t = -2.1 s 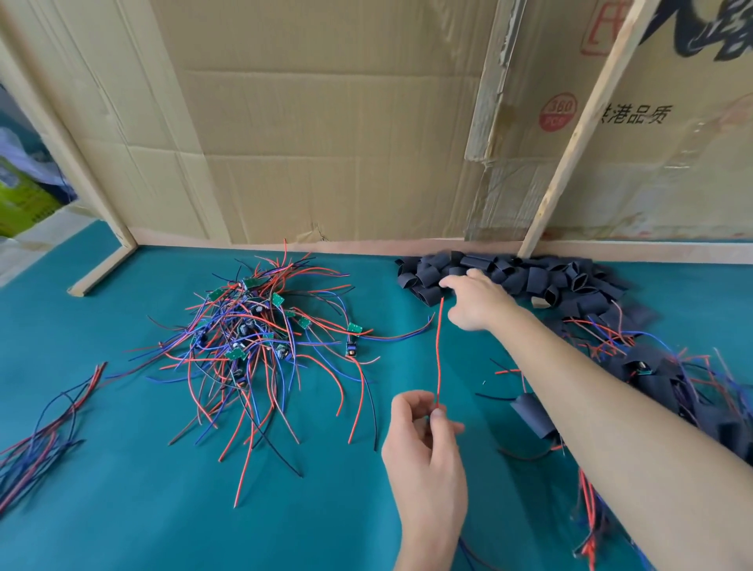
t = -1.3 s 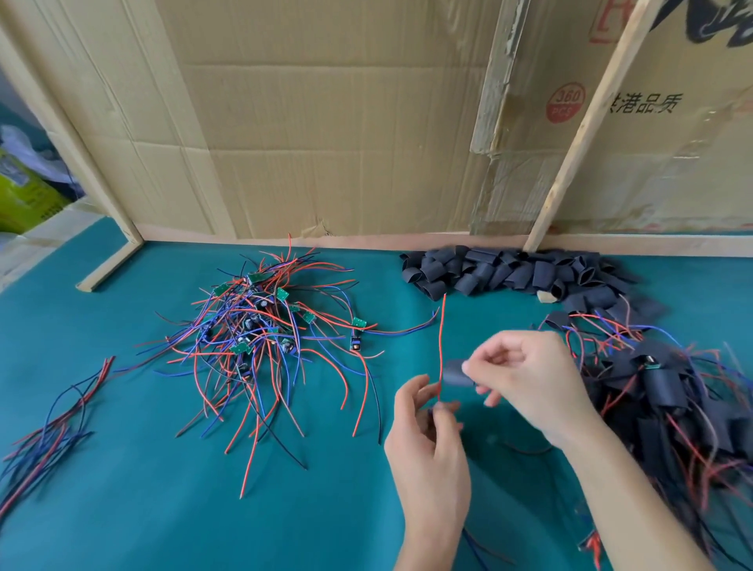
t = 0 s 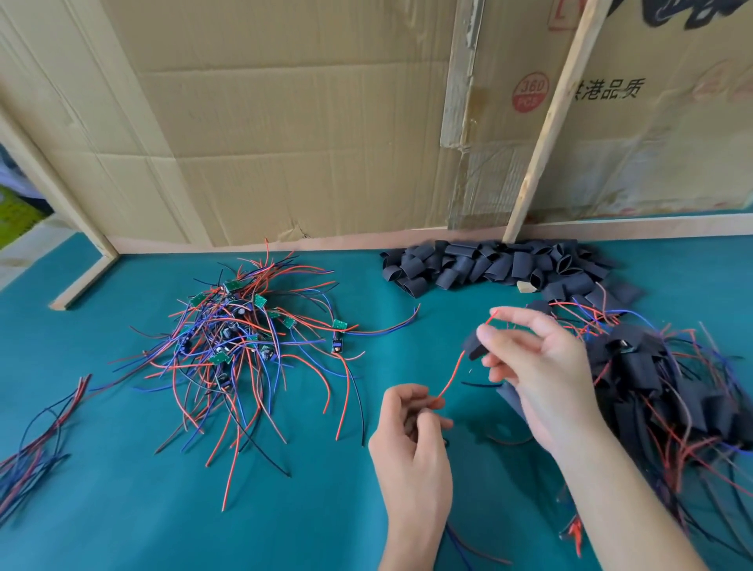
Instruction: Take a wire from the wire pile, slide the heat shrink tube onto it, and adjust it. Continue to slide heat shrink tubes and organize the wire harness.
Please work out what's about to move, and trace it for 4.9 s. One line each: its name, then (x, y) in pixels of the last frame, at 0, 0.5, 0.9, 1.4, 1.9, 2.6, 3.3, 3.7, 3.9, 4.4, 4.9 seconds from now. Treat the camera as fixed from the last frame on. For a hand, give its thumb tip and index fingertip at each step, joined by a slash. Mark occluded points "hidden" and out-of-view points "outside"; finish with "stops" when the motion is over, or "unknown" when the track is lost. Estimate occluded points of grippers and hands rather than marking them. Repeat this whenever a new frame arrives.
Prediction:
small circuit board with red and blue wires: (424, 419) (456, 401) (454, 407) (467, 406) (465, 406) (451, 397) (553, 389) (624, 384) stops
black heat shrink tube: (476, 344) (470, 367) (463, 375) (473, 386) (470, 398) (452, 393) (552, 389) (622, 387) stops
small circuit board with red and blue wires: (339, 324) (339, 324) (339, 324) (339, 324) (339, 324) (339, 324) (339, 324) (354, 324) (392, 331) (407, 405) (408, 413)
left hand: (419, 422)/(432, 400) (448, 412)/(455, 402) (463, 420)/(452, 399) (464, 420)/(468, 426) (459, 421)/(464, 418) (448, 401)/(450, 422) (429, 398)/(438, 408) (416, 407)/(419, 398) (407, 396)/(423, 390) (417, 409)/(425, 393) (416, 396)/(432, 404)
right hand: (482, 333)/(490, 318) (477, 358)/(487, 347) (468, 360)/(479, 353) (471, 366)/(481, 359) (460, 374)/(471, 364) (441, 389)/(451, 384) (419, 317)/(427, 326) (382, 329)/(387, 332) (424, 351)/(434, 360) (434, 364)/(442, 373) (408, 307)/(405, 291)

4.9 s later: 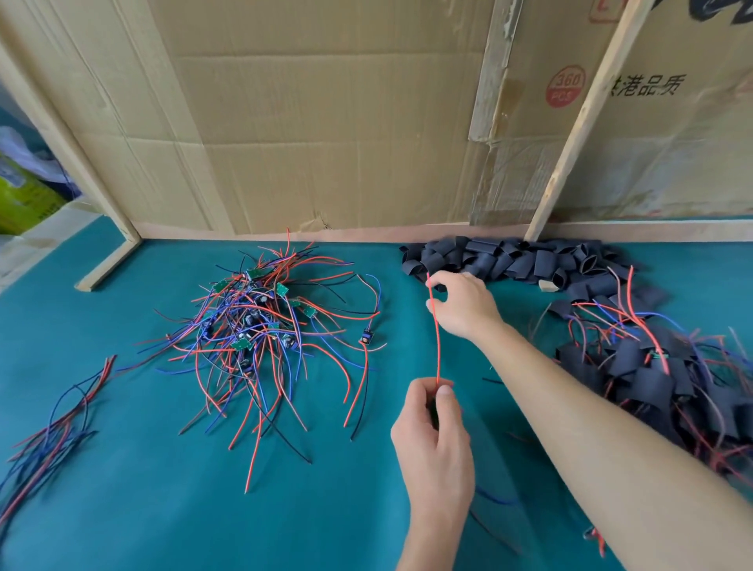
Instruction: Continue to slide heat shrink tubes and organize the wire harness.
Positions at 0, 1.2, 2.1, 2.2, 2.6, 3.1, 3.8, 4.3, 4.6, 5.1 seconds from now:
small circuit board with red and blue wires: (435, 403) (447, 402) (457, 410) (465, 403) (476, 388) (480, 387) (533, 365) (606, 376) (649, 382) (719, 393)
black heat shrink tube: hidden (493, 344) (487, 368) (498, 362) (486, 373) (487, 374) (533, 362) (604, 374) (647, 381) (719, 393)
small circuit board with multicolored wires: (366, 336) (366, 336) (366, 336) (366, 336) (366, 336) (366, 336) (366, 336) (366, 336) (366, 336) (419, 313)
left hand: (443, 387)/(460, 395) (450, 396)/(469, 382) (470, 395)/(461, 378) (477, 397)/(468, 380) (472, 402)/(480, 396) (470, 399)/(482, 391) (466, 387)/(473, 415) (465, 395)/(470, 417) (442, 387)/(461, 416) (434, 389)/(456, 416)
right hand: (430, 300)/(427, 283) (493, 348)/(495, 334) (480, 365)/(484, 358) (494, 358)/(498, 351) (485, 366)/(486, 365) (493, 367)/(484, 364) (530, 346)/(526, 353) (681, 296)/(719, 326) (381, 338)/(380, 326) (419, 324)/(417, 312)

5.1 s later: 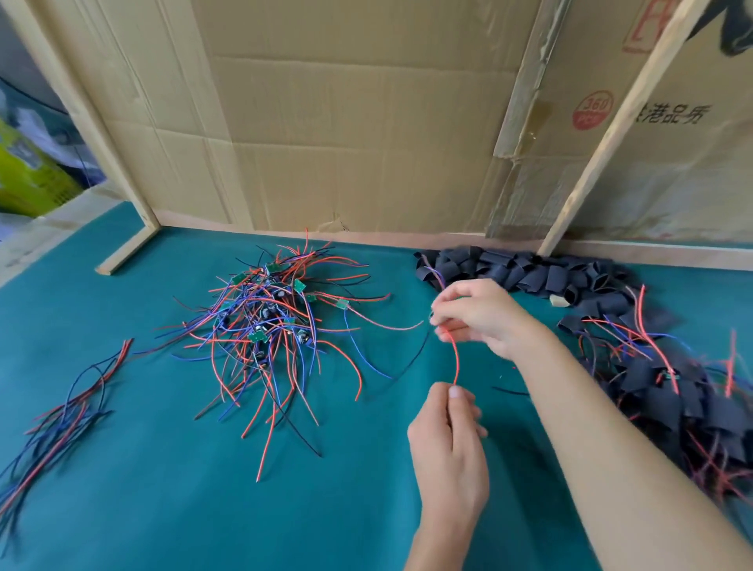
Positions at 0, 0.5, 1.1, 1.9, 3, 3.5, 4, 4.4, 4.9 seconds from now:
small circuit board with multicolored wires: (437, 316) (504, 365) (457, 415) (454, 415) (469, 417) (478, 427) (481, 432) (473, 418) (481, 398)
black heat shrink tube: hidden hidden hidden (468, 382) (529, 342) (547, 344) (561, 358) (503, 385) (520, 364)
left hand: (451, 390)/(471, 418) (443, 382)/(478, 398) (459, 391)/(485, 400) (448, 386)/(470, 369) (471, 405)/(496, 408) (490, 420)/(519, 419) (489, 425)/(518, 432) (486, 409)/(501, 389) (489, 409)/(498, 393)
right hand: (436, 327)/(435, 314) (519, 379)/(503, 364) (474, 344)/(469, 342) (471, 388)/(479, 371) (538, 336)/(550, 349) (559, 335)/(573, 345) (559, 351)/(584, 346) (504, 380)/(515, 350) (518, 358)/(544, 344)

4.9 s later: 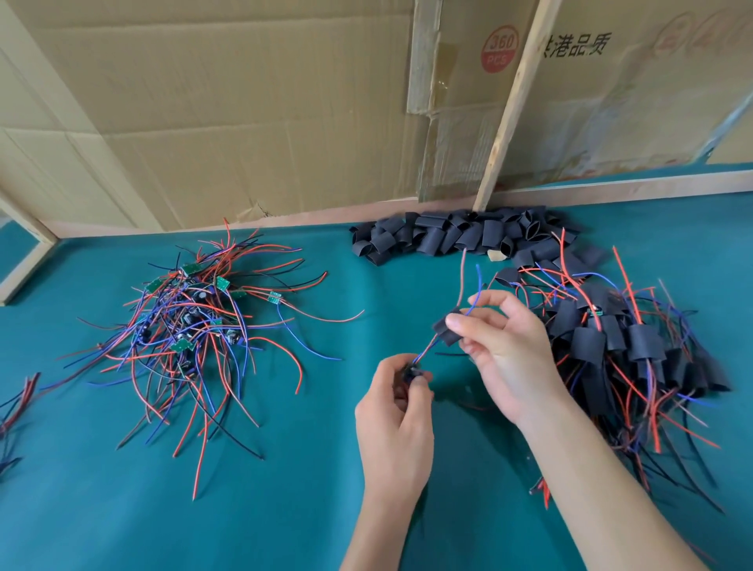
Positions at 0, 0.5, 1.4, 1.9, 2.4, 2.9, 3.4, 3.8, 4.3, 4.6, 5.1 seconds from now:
small circuit board with multicolored wires: (412, 372) (409, 369) (418, 370) (557, 309) hidden hidden hidden hidden hidden hidden hidden
black heat shrink tube: (448, 330) (415, 362) (419, 368) (556, 307) hidden hidden hidden hidden hidden hidden hidden
small circuit board with multicolored wires: (274, 298) (274, 298) (274, 298) (274, 298) (274, 298) (271, 308) (347, 336) (386, 393) (387, 393) (383, 393) (381, 393)
left hand: (421, 382)/(428, 364) (404, 382)/(412, 351) (410, 374)/(416, 371) (414, 387)/(424, 376) (405, 390)/(414, 382) (375, 397)/(380, 391) (347, 369)/(369, 354) (373, 375)/(391, 366) stops
right hand: (446, 324)/(469, 305) (415, 350)/(427, 328) (409, 351)/(415, 353) (549, 282)/(551, 292) (482, 255)/(482, 251) (311, 335)/(313, 335) (409, 378)/(414, 385) (423, 402)/(426, 405) (392, 270)/(370, 252) (396, 275)/(382, 259) (410, 363)/(397, 352)

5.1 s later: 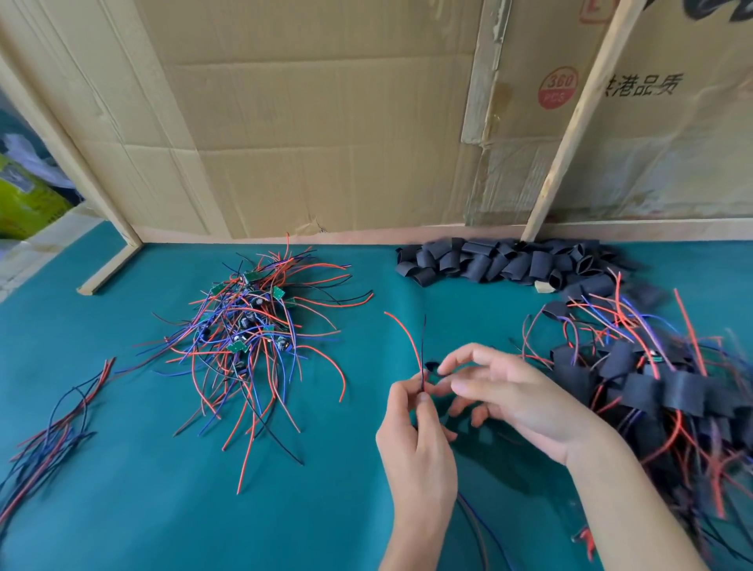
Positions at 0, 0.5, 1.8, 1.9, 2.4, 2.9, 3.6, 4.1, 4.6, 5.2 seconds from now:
small circuit board with multicolored wires: (421, 412) (423, 413) (435, 417) (438, 417) (452, 422) (459, 427) (452, 423) (449, 422) (449, 422) (442, 416)
black heat shrink tube: (432, 371) (448, 373) (507, 329) (504, 327) (495, 333) (526, 325) (540, 323) (517, 334) (517, 328) (513, 338)
left hand: (417, 396)/(438, 389) (418, 398)/(443, 395) (438, 411)/(458, 417) (439, 412)/(459, 418) (455, 414)/(474, 426) (469, 417)/(495, 406) (454, 414)/(479, 401) (447, 416)/(477, 406) (450, 416)/(478, 405) (442, 412)/(470, 405)
right hand: (453, 386)/(441, 373) (440, 386)/(438, 351) (520, 324)/(521, 323) (516, 326)/(519, 323) (511, 333)/(512, 322) (539, 321)/(544, 311) (556, 311)/(560, 308) (528, 322)/(529, 327) (533, 314)/(527, 316) (521, 320)/(522, 321)

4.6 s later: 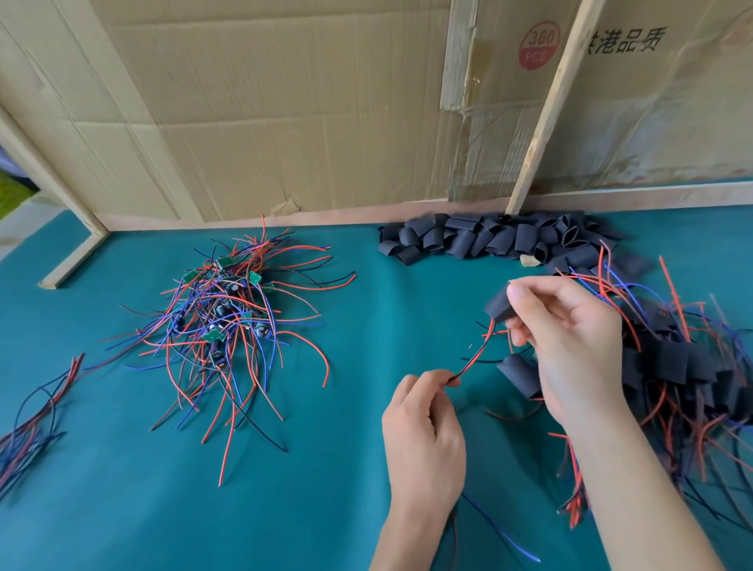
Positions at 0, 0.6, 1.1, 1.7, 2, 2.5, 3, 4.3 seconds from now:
small circuit board with multicolored wires: (434, 404) (427, 398) (416, 404) (439, 365) (445, 369) (442, 376) (512, 329) hidden
black heat shrink tube: (501, 305) (497, 315) (429, 372) (455, 344) (450, 357) (442, 373) (510, 328) hidden
left hand: (435, 398)/(463, 385) (427, 394)/(455, 386) (423, 391)/(418, 362) (433, 380)/(444, 376) (436, 382)/(451, 381) (436, 375)/(445, 375) (442, 370)/(447, 381) unknown
right hand: (516, 290)/(511, 292) (504, 296)/(506, 297) (423, 355)/(420, 341) (453, 322)/(452, 326) (445, 331)/(449, 337) (428, 347)/(448, 357) (492, 315)/(494, 321) (371, 320)/(382, 327)

